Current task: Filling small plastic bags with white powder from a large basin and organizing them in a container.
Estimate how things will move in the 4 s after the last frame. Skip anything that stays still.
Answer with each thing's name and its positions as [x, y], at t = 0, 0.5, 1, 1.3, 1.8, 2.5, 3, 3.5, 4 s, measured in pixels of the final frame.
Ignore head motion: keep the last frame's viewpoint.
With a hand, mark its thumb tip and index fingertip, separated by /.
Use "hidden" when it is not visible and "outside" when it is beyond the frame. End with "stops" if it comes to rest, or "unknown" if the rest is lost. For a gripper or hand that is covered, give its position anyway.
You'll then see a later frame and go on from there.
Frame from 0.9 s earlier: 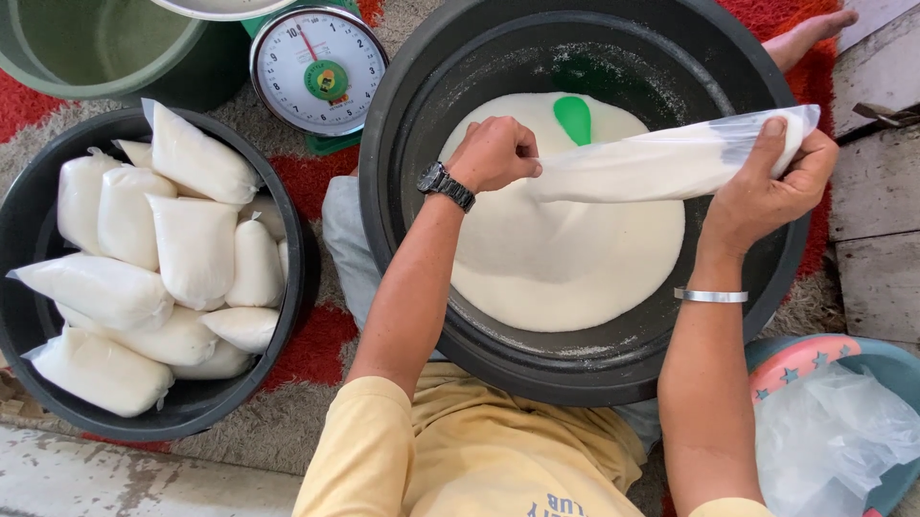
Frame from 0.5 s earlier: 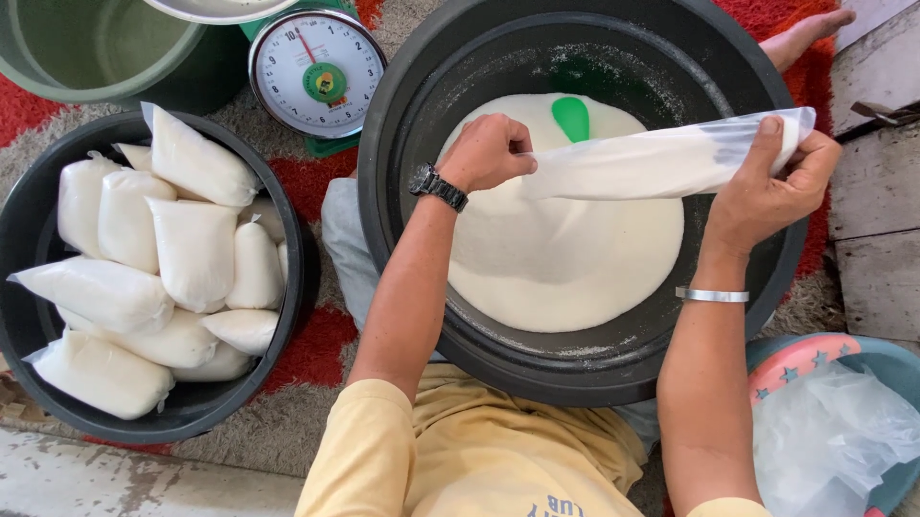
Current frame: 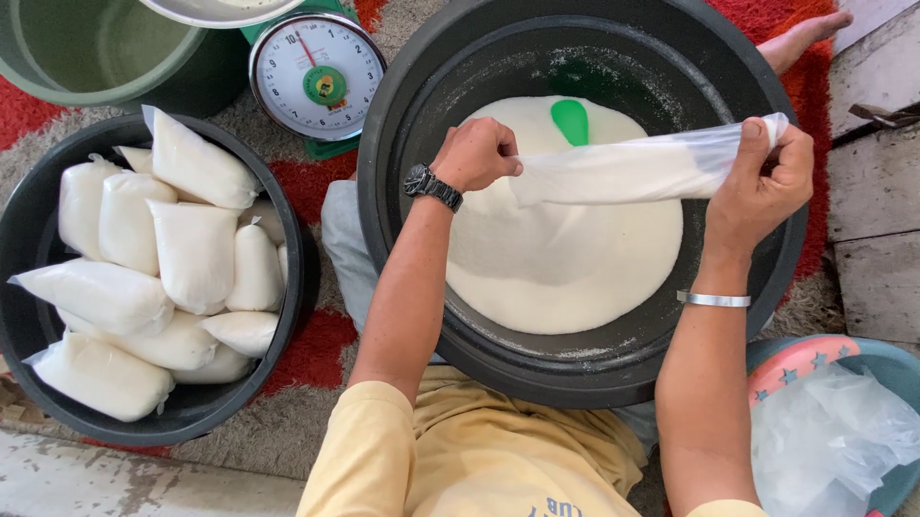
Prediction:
clear plastic bag of white powder: [650, 167] [645, 171] [640, 170] [643, 177] [657, 185] [691, 179] [691, 177] [681, 178] [659, 172]
left hand: [512, 169]/[508, 166] [507, 171]/[505, 167] [505, 173]/[504, 167] [508, 172]/[508, 167] [519, 173]/[519, 177] [553, 163]/[551, 163] [551, 167]/[549, 170] [542, 174]/[542, 177] [536, 181]/[535, 185]
right hand: [755, 119]/[752, 139] [745, 121]/[756, 158] [755, 121]/[755, 153] [767, 123]/[763, 134] [793, 124]/[790, 147] [839, 118]/[838, 142] [832, 108]/[836, 138] [797, 106]/[809, 133] [734, 93]/[758, 111]

